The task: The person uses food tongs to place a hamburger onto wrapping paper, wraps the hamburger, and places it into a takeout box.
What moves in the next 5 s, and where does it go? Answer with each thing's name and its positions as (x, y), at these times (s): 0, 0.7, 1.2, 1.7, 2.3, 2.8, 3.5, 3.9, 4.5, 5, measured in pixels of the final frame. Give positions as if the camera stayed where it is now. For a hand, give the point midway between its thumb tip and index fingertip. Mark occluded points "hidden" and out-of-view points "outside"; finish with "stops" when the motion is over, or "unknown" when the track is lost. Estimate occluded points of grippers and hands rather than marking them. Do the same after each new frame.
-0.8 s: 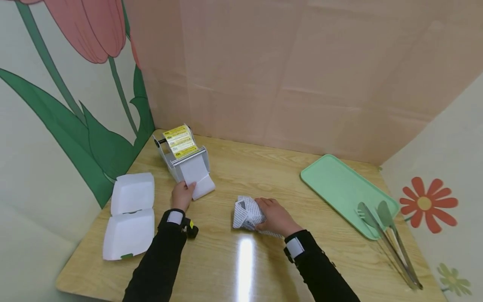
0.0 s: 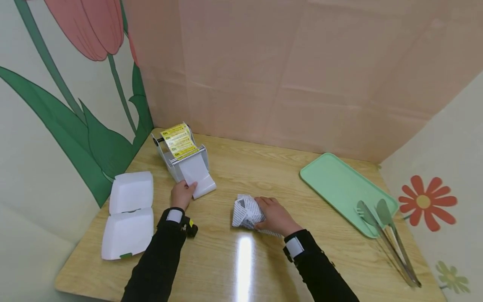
yellow sticker label: (186, 153) (188, 154) (189, 155) (189, 156) (189, 156) (188, 157) (219, 167) (247, 188) (252, 189) (253, 189)
left hand: (206, 185) (207, 186) (207, 188) (204, 189) (208, 161) (206, 157) (234, 171) (263, 199) (269, 207) (269, 207)
right hand: (268, 213) (268, 212) (267, 212) (268, 212) (267, 212) (267, 215) (267, 214) (267, 214) (267, 212) (272, 198)

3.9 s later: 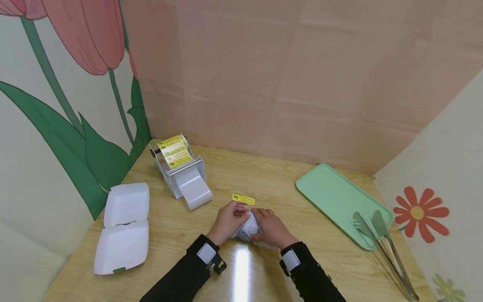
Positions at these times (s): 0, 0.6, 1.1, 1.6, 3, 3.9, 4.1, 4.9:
yellow sticker label: (243, 199) (249, 200) (249, 200) (253, 202) (265, 218) (258, 216) stops
left hand: (259, 209) (266, 217) (265, 217) (265, 218) (263, 228) (263, 221) stops
right hand: (263, 224) (263, 222) (268, 208) (269, 203) (280, 219) (274, 217) stops

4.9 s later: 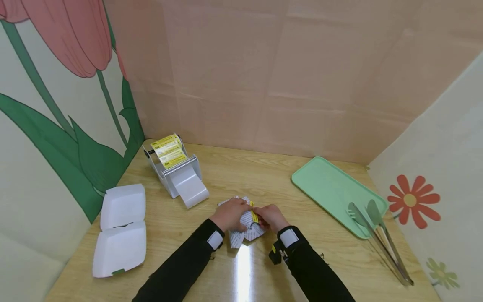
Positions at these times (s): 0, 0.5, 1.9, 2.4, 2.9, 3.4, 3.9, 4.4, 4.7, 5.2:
yellow sticker label: (254, 214) (254, 210) (253, 213) (253, 214) (249, 208) (243, 206) stops
left hand: (262, 218) (262, 218) (261, 220) (261, 220) (260, 214) (248, 206) (190, 185) (148, 196) (147, 202) (149, 211)
right hand: (268, 213) (268, 213) (269, 224) (270, 228) (272, 223) (269, 219) (259, 224) stops

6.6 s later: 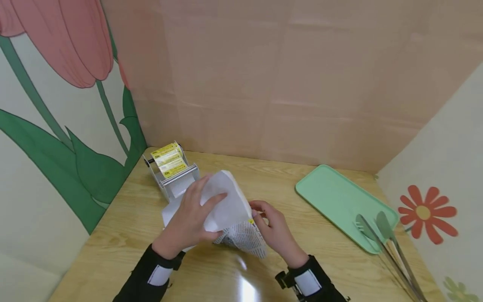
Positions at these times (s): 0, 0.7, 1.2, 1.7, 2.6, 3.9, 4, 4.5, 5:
paper-wrapped hamburger: (243, 236) (243, 236) (243, 236) (243, 236) (244, 233) (240, 218) (241, 219) (246, 219) (247, 228)
white clamshell takeout box: (208, 210) (228, 227) (263, 198) (281, 204) (284, 210) (247, 221) stops
yellow sticker label: (251, 221) (251, 221) (251, 221) (251, 221) (247, 218) (241, 202) (241, 202) (249, 202) (254, 211)
left hand: (236, 214) (257, 240) (248, 231) (233, 224) (241, 223) (237, 209) (238, 209) (245, 209) (250, 216)
right hand: (263, 207) (273, 207) (307, 200) (321, 215) (321, 229) (275, 240) (279, 235) (273, 235) (278, 235)

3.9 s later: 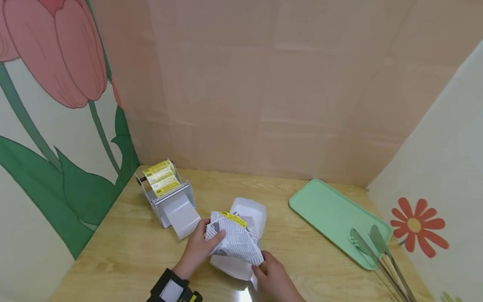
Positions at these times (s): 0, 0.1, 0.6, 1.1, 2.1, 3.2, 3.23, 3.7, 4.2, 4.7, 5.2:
paper-wrapped hamburger: (234, 236) (234, 236) (240, 237) (241, 245) (237, 245) (241, 253) stops
yellow sticker label: (234, 219) (234, 219) (242, 219) (247, 229) (244, 232) (244, 237) (244, 237) (239, 235) stops
left hand: (231, 226) (231, 225) (239, 225) (244, 233) (238, 236) (239, 248) (239, 248) (239, 249) (240, 246) (247, 256) (245, 257)
right hand: (270, 257) (274, 251) (267, 252) (273, 252) (263, 259) (272, 252) (272, 252) (272, 254) (274, 244) (264, 253) (265, 252)

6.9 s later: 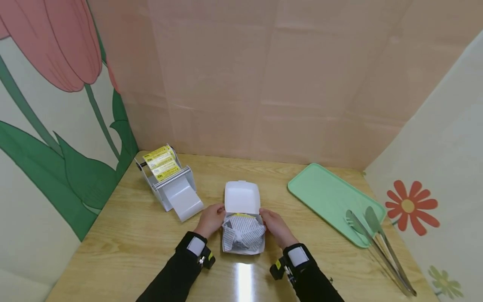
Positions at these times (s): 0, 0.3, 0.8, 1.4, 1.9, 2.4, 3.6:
white clamshell takeout box: (243, 216) (243, 215) (243, 216) (243, 215) (244, 215) (245, 219) (243, 226)

